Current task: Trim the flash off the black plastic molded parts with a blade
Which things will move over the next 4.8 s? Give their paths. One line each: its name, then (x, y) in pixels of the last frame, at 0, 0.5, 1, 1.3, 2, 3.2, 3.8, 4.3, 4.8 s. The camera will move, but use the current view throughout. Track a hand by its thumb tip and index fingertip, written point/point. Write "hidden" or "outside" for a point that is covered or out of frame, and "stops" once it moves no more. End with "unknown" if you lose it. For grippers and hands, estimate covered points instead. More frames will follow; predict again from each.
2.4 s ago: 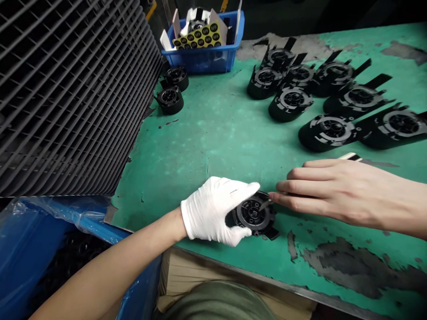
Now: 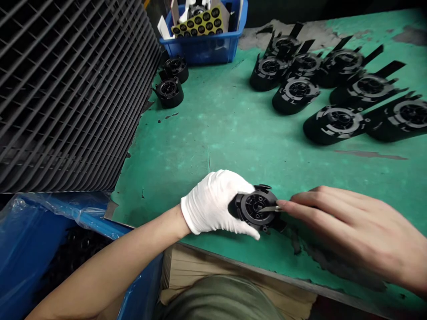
trimming knife with striped handle: (274, 209) (275, 216) (270, 215) (270, 215) (271, 220) hidden hidden hidden (269, 213)
left hand: (265, 245)/(251, 196) (257, 261)/(245, 197) (269, 255)/(250, 199) (271, 252)/(249, 200) (277, 255)/(249, 200) (275, 245)/(258, 207) (275, 244)/(261, 209) (275, 243)/(252, 211) (276, 244)/(254, 211)
right hand: (315, 214)/(285, 204) (308, 230)/(281, 213) (311, 233)/(275, 212) (318, 246)/(276, 214) (326, 263)/(281, 220) unknown

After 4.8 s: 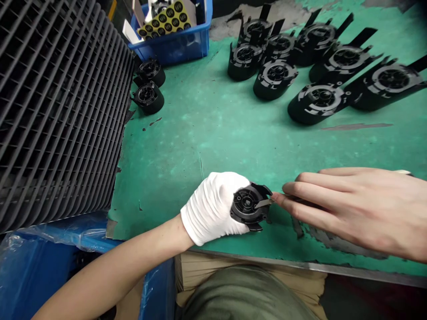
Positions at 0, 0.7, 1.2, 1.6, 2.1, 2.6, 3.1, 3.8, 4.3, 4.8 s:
black round plastic molded part: (248, 204) (249, 205) (249, 205) (249, 205) (250, 205) (250, 204) (250, 205) (250, 205) (249, 204) (258, 201)
trimming knife with striped handle: (268, 202) (270, 208) (273, 207) (269, 204) (276, 201) (272, 200) (272, 199) (273, 204) (276, 205) (285, 187)
left hand: (278, 233)/(253, 204) (276, 234)/(255, 201) (277, 232)/(259, 201) (275, 231)/(253, 203) (270, 228)/(253, 201) (269, 230)/(252, 203) (268, 228)/(251, 204) (269, 227)/(255, 203) (268, 226)/(252, 202) (260, 222)/(267, 165)
right hand: (290, 211)/(278, 196) (320, 214)/(278, 208) (317, 224)/(279, 207) (320, 210)/(274, 203) (316, 207)/(280, 198) (307, 202)/(273, 196) (314, 200)/(274, 194) (323, 217)/(278, 202) (322, 221)/(279, 201) (320, 182)/(288, 179)

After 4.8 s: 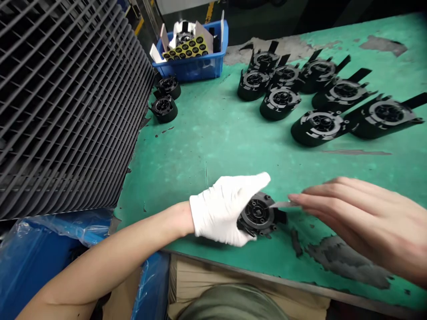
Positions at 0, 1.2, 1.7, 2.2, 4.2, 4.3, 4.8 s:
trimming knife with striped handle: (285, 204) (270, 193) (271, 196) (273, 198) hidden (290, 217) (288, 206)
left hand: (259, 237)/(268, 181) (282, 247)/(260, 196) (272, 239)/(270, 186) (273, 244)/(269, 185) (282, 256)/(263, 192) (286, 257)/(261, 198) (297, 252)/(269, 209)
right hand: (318, 203)/(287, 196) (296, 181)/(272, 188) (306, 187)/(273, 192) (316, 195)/(274, 193) unknown

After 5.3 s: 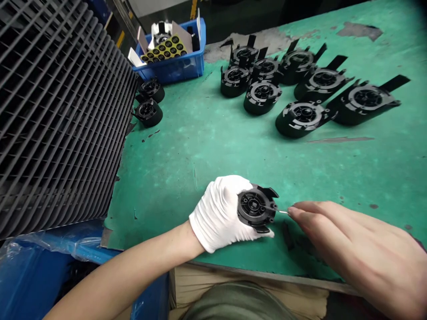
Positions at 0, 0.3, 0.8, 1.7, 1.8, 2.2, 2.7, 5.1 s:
trimming knife with striped handle: (283, 212) (276, 212) (275, 209) (297, 199) (299, 198) (269, 199) (270, 199) (272, 205)
left hand: (288, 244)/(259, 200) (289, 240)/(270, 204) (287, 242)/(264, 204) (272, 234)/(261, 192) (256, 229)/(265, 183) (268, 248)/(268, 179) (267, 242)/(267, 179) (287, 244)/(263, 203)

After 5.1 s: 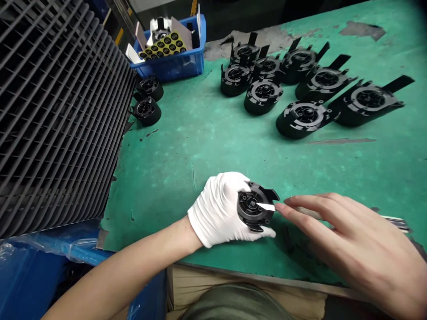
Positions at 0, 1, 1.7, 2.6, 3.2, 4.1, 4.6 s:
black round plastic molded part: (254, 205) (253, 206) (257, 213) (258, 215) (250, 208) (258, 216) (258, 215)
trimming knife with striped handle: (271, 207) (265, 202) hidden (276, 214) (281, 221) (278, 210) (278, 212)
left hand: (286, 247)/(262, 205) (284, 247)/(258, 198) (259, 268)/(259, 186) (263, 255)/(279, 196) (271, 245)/(246, 191) (271, 247)/(255, 209) (272, 246)/(258, 213)

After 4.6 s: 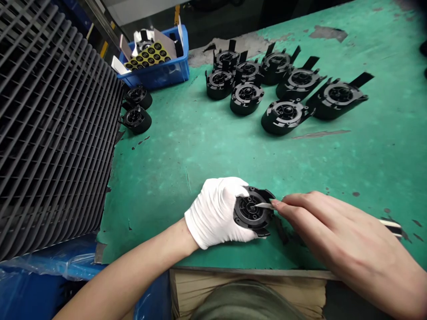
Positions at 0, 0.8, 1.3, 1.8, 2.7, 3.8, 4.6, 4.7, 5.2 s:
black round plastic molded part: (253, 211) (252, 210) (253, 210) (251, 202) (253, 203) (259, 206) stops
trimming knife with striped handle: (270, 206) (270, 208) (275, 208) (269, 210) (268, 206) (293, 194) (270, 199) stops
left hand: (268, 240)/(253, 209) (271, 242)/(249, 203) (275, 252)/(250, 192) (274, 219)/(244, 176) (276, 216)/(250, 189) (274, 239)/(261, 174) (276, 242)/(262, 180) stops

